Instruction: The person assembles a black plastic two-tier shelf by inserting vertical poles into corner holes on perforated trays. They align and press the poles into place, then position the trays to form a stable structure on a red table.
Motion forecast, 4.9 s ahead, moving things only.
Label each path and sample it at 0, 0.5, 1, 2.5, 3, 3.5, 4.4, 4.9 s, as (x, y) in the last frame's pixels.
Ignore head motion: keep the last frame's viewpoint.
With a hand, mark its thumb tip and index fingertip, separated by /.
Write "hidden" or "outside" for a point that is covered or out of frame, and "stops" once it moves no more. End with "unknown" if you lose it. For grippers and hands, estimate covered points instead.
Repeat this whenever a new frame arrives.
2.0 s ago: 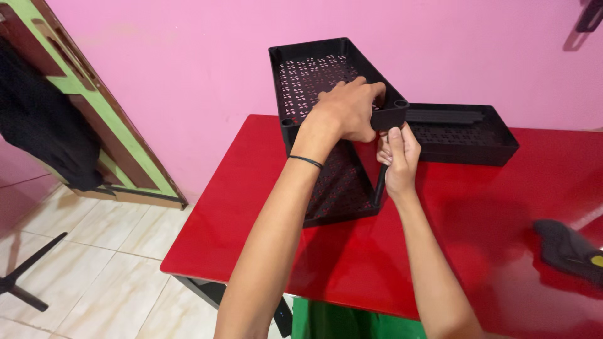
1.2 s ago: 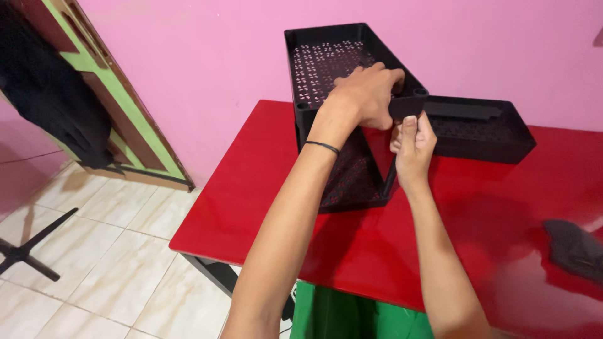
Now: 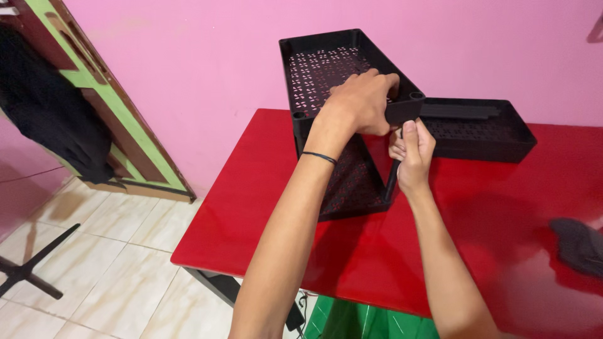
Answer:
black perforated plastic tray: (343, 74) (343, 73) (343, 72) (338, 74) (350, 73) (343, 80) (325, 86) (325, 80)
black tray with four upright poles: (351, 179) (350, 180) (350, 179) (347, 179) (347, 173) (340, 175) (329, 184) (326, 179)
left hand: (384, 130)/(390, 94) (377, 123)/(390, 94) (377, 120)/(390, 92) (376, 121)/(384, 94) (382, 120)/(364, 83) (311, 89)/(312, 106) (320, 104)/(317, 121) (346, 99)/(342, 110)
right hand: (411, 120)/(397, 130) (410, 119)/(397, 135) (411, 118)/(397, 134) (402, 115)/(404, 143) (398, 124)/(402, 136) (398, 127)/(401, 135) (400, 120)/(401, 119) (413, 141)/(432, 129)

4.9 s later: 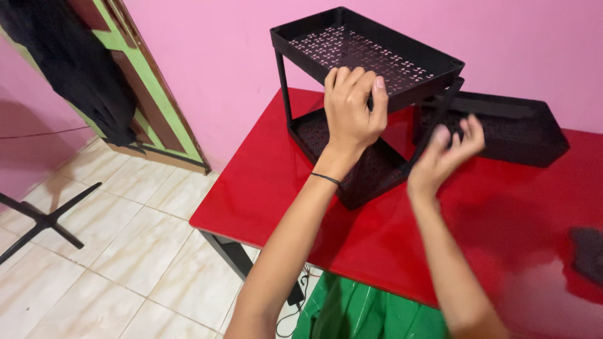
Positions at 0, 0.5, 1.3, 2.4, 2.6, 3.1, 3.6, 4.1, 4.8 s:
black perforated plastic tray: (363, 58) (360, 55) (349, 59) (355, 71) (353, 70) (352, 68) (349, 69) (352, 63) (353, 66)
black tray with four upright poles: (351, 158) (347, 152) (334, 156) (350, 166) (349, 164) (348, 161) stops
left hand: (381, 79)/(375, 91) (394, 73)/(385, 86) (422, 99)/(387, 95) (386, 110)/(405, 81) (395, 113)/(414, 76) (414, 95)/(429, 83) (417, 98)/(419, 87) (423, 103)/(414, 88) (418, 98)/(415, 87)
right hand: (440, 130)/(461, 119) (381, 142)/(371, 129) (389, 136)/(374, 132) (437, 107)/(426, 113) (439, 108)/(429, 107) (435, 108)/(424, 120) (435, 106)/(425, 122) (436, 110)/(421, 115) (435, 109)/(422, 115)

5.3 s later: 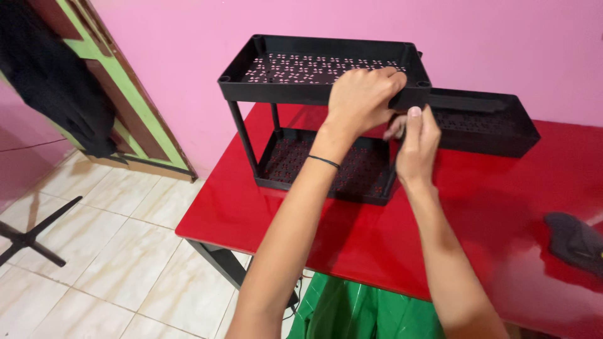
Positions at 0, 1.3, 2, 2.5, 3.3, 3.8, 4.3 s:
left hand: (391, 100)/(392, 88) (394, 97)/(392, 88) (394, 95)/(392, 85) (389, 113)/(395, 108) (234, 74)/(205, 65) (248, 123)/(255, 128) (253, 139)/(263, 149)
right hand: (417, 106)/(402, 116) (422, 107)/(405, 129) (422, 106)/(406, 130) (409, 110)/(402, 117) (406, 112)/(402, 120) (407, 111)/(404, 119) (412, 96)/(409, 103)

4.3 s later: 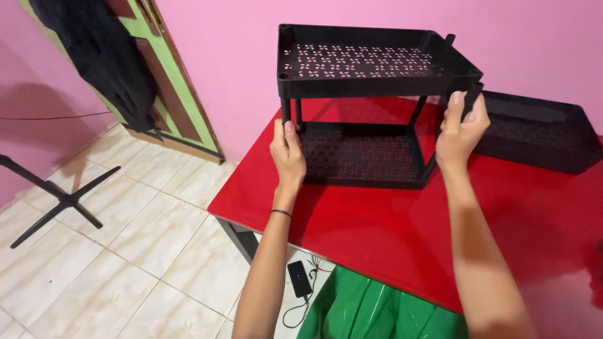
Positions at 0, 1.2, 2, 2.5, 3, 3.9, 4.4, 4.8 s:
black perforated plastic tray: (369, 62) (365, 63) (388, 72) (384, 72) (370, 69) (384, 71) stops
left hand: (288, 125)/(295, 136) (289, 154)/(300, 173) (355, 182)/(357, 173) (365, 211)/(355, 195) (381, 210)/(368, 195) (417, 182)/(402, 167) stops
right hand: (458, 93)/(454, 101) (385, 142)/(396, 124) (367, 142)/(363, 127) (388, 141)/(371, 135) (410, 137)/(385, 139) (459, 119)/(424, 129) (451, 122)/(424, 137) (451, 125)/(424, 135)

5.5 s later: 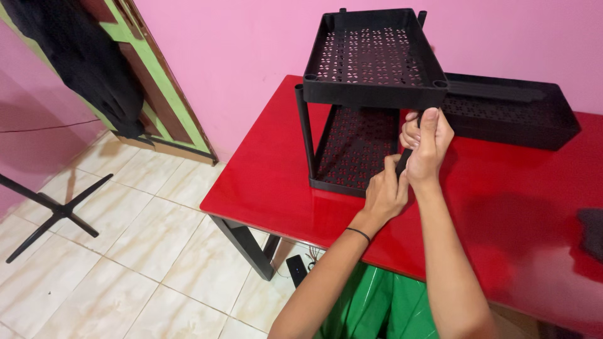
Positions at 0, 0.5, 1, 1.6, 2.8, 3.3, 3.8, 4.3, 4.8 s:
left hand: (407, 170)/(398, 156) (406, 171)/(397, 155) (421, 124)/(435, 106) (421, 110)/(444, 77) (419, 108)/(445, 79) (416, 109)/(443, 77) (419, 120)/(441, 75) (415, 105)/(450, 78) (416, 100)/(445, 79)
right hand: (437, 110)/(413, 119) (437, 108)/(415, 122) (439, 110)/(418, 106) (440, 108)/(417, 102) (440, 112)/(415, 123) (438, 110)/(416, 112) (435, 106)/(423, 112) (445, 107)/(424, 97) (444, 107)/(421, 105)

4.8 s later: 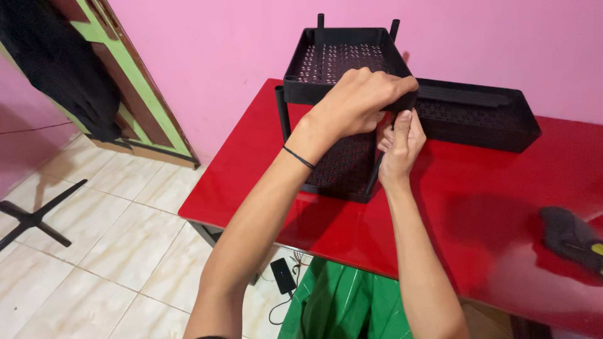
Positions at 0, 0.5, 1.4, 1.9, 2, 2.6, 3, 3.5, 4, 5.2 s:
black perforated plastic tray: (347, 66) (350, 59) (347, 60) (350, 59) (349, 58) (350, 59) (354, 65) (358, 64) (345, 22) (554, 124)
left hand: (385, 104)/(409, 84) (392, 111)/(413, 82) (391, 108)/(408, 82) (390, 109)/(410, 83) (394, 112)/(410, 84) (385, 113)/(402, 89) (394, 95)/(411, 57) (386, 79)/(423, 44) (329, 36)/(302, 15) (483, 207)/(494, 198)
right hand: (410, 110)/(390, 108) (396, 113)/(392, 105) (394, 112)/(388, 110) (394, 111)/(389, 106) (394, 111)/(389, 106) (391, 113)/(388, 103) (395, 114)/(386, 127) (398, 114)/(387, 120) (391, 111)/(385, 121) outside

